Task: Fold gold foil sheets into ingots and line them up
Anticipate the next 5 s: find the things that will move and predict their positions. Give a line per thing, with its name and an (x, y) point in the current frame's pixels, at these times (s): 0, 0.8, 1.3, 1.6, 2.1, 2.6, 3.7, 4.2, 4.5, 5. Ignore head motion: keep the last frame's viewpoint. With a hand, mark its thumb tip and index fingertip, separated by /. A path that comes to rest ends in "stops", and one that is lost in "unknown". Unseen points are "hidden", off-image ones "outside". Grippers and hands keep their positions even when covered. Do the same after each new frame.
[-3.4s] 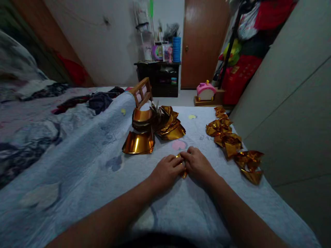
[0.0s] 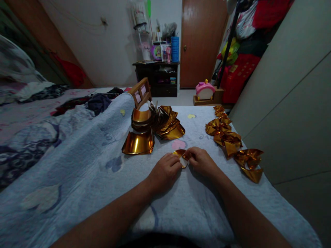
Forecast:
gold foil sheet folded into an ingot: (182, 158) (179, 155) (179, 156) (178, 155) (179, 155) (178, 153) (179, 151) (179, 149) (179, 151) (179, 154)
left hand: (178, 168)/(184, 169) (176, 165)/(176, 163) (174, 162)/(177, 163) (176, 166)/(177, 163) (177, 165)/(177, 162) (177, 164)/(178, 161) (175, 161)/(178, 157) (171, 156)/(174, 157) (173, 158)/(175, 159) (173, 160)/(175, 161)
right hand: (191, 158)/(185, 159) (187, 157)/(182, 157) (187, 157)/(183, 157) (187, 160)/(183, 159) (185, 157)/(181, 157) (185, 155)/(180, 156) (188, 153)/(189, 156) (187, 156)/(184, 152) (188, 154)/(183, 154) (186, 156)/(183, 157)

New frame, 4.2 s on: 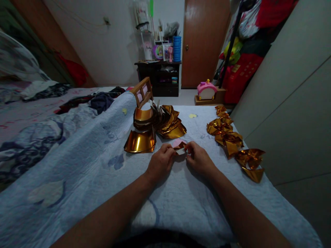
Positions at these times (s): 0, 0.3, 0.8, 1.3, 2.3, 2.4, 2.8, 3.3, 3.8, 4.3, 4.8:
gold foil sheet folded into an ingot: (180, 148) (181, 150) (180, 154) (179, 154) (178, 155) (178, 156) (178, 156) (177, 158) (177, 157) (178, 155) (178, 154)
left hand: (172, 155)/(176, 156) (174, 157)/(177, 158) (175, 159)/(176, 160) (175, 158)/(177, 158) (175, 160)/(174, 161) (175, 161)/(175, 161) (176, 160)/(176, 161) (173, 158)/(172, 160) (173, 157)/(172, 156) (174, 155)/(174, 156) (179, 158)/(181, 158)
right hand: (188, 155)/(186, 151) (189, 153)/(185, 153) (187, 155)/(184, 156) (188, 156)/(183, 157) (184, 160)/(183, 161) (184, 160)/(183, 161) (182, 161)/(182, 162) (183, 156)/(182, 158) (182, 155)/(182, 157) (183, 155)/(182, 156) (181, 157)/(182, 158)

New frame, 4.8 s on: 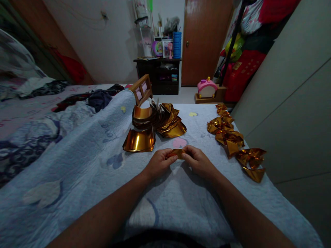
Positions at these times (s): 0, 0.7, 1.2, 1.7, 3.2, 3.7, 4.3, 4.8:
left hand: (179, 157)/(180, 157) (178, 157)/(175, 163) (176, 154)/(174, 161) (175, 151)/(174, 160) (175, 153)/(171, 160) (174, 153)/(170, 159) (176, 152)/(170, 162) (177, 159)/(179, 151)
right hand: (181, 156)/(182, 158) (179, 159)/(178, 158) (184, 155)/(188, 159) (186, 158)/(188, 162) (187, 160)/(191, 164) (189, 159)/(190, 165) (183, 156)/(188, 160) (185, 155)/(183, 149)

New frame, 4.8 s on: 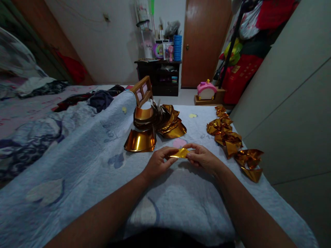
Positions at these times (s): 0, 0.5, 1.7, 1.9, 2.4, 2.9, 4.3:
gold foil sheet folded into an ingot: (180, 154) (180, 153) (181, 161) (180, 161) stops
left hand: (177, 159)/(179, 151) (175, 154)/(177, 152) (178, 164)/(180, 157) (177, 165)/(179, 155) (175, 161)/(177, 153) (174, 160)/(176, 153) (173, 161)/(173, 159)
right hand: (185, 155)/(183, 150) (184, 153)/(184, 149) (186, 155)/(187, 156) (186, 154)/(186, 156) (187, 155)/(184, 156) (190, 160)/(186, 154) (189, 162)/(185, 158)

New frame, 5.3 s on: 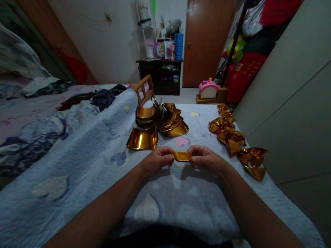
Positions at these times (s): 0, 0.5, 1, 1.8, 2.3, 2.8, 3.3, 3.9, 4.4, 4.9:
right hand: (191, 160)/(190, 158) (190, 160)/(190, 158) (191, 160)/(191, 158) (189, 161)/(191, 160) (191, 158)/(191, 157) (190, 159)/(191, 157) (190, 159)/(190, 157) (191, 157)/(191, 156) (191, 156)/(191, 154) (190, 151)/(190, 147)

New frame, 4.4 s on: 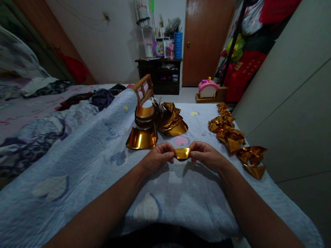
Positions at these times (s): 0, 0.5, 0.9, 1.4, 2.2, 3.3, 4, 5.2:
gold foil sheet folded into an ingot: (182, 153) (182, 153) (183, 150) (184, 150) (182, 153) (189, 138) hidden hidden
left hand: (175, 155)/(173, 153) (175, 155)/(175, 156) (175, 158)/(180, 160) (175, 157)/(177, 160) (178, 154)/(176, 151) (162, 141)/(161, 136) (157, 140)/(158, 133) (155, 139)/(154, 142)
right hand: (190, 155)/(191, 153) (190, 150)/(189, 146) (189, 146)/(190, 146) (191, 147)/(189, 145) (189, 154)/(190, 152) (197, 142)/(198, 143) (217, 130)/(224, 122) (204, 137)/(211, 127)

